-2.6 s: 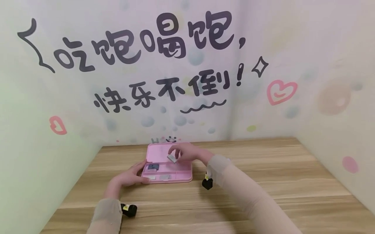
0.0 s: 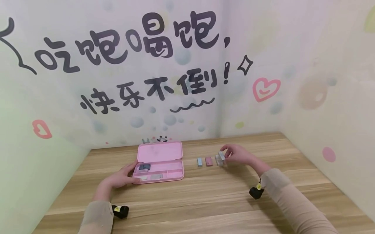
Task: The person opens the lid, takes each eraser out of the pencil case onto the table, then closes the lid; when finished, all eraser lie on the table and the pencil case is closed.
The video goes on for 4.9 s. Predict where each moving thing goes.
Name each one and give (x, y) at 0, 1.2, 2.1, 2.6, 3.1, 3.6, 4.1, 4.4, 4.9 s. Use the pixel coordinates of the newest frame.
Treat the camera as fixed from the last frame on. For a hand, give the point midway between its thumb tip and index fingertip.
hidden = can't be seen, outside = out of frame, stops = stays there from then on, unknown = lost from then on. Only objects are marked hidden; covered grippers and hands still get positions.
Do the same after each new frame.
right hand: (223, 156) (229, 158) (229, 159) (228, 157) (206, 154) (177, 161) (163, 168) (159, 171) (158, 175)

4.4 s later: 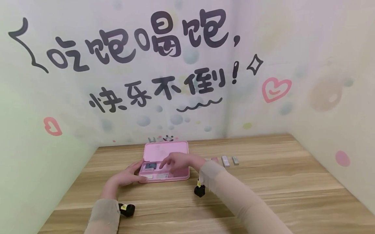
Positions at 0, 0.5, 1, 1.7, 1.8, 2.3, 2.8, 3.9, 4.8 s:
pale lilac printed eraser: (162, 175) (162, 175) (162, 176) (162, 169) (162, 169) (166, 167) (172, 161) (194, 164) (206, 171)
right hand: (165, 171) (163, 174) (163, 176) (163, 170) (163, 169) (166, 167) (172, 163) (194, 165) (206, 172)

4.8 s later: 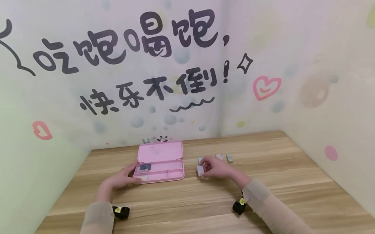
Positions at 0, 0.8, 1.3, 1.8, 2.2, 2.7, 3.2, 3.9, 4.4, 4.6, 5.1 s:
right hand: (200, 171) (201, 174) (202, 174) (202, 175) (200, 170) (177, 164) (156, 167) (143, 175) stops

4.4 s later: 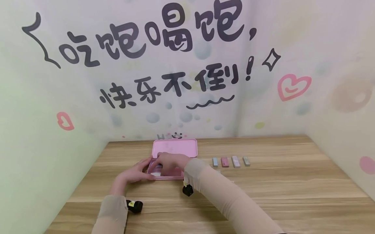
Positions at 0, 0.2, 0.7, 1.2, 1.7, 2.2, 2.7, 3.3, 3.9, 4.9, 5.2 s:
white eraser: (156, 174) (156, 174) (157, 172) (164, 166) (171, 165) (184, 163) (201, 161) (218, 166) (228, 168) (228, 175) (228, 175)
right hand: (156, 174) (156, 173) (157, 172) (164, 166) (171, 165) (184, 163) (201, 162) (218, 167) (227, 169) (228, 175) (228, 176)

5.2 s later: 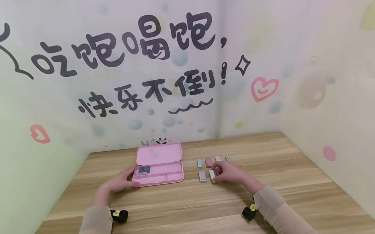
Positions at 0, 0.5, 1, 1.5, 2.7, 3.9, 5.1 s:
right hand: (211, 175) (211, 175) (211, 176) (211, 176) (163, 162) (145, 169) (143, 170)

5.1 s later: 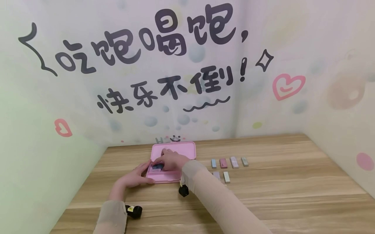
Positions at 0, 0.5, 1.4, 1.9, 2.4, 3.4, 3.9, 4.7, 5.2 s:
dark blue eraser: (158, 166) (158, 166) (158, 165) (158, 160) (161, 156) (187, 151) (202, 157) (229, 167) (236, 173)
right hand: (157, 167) (157, 168) (158, 167) (158, 161) (161, 156) (185, 152) (200, 159) (226, 169) (233, 173)

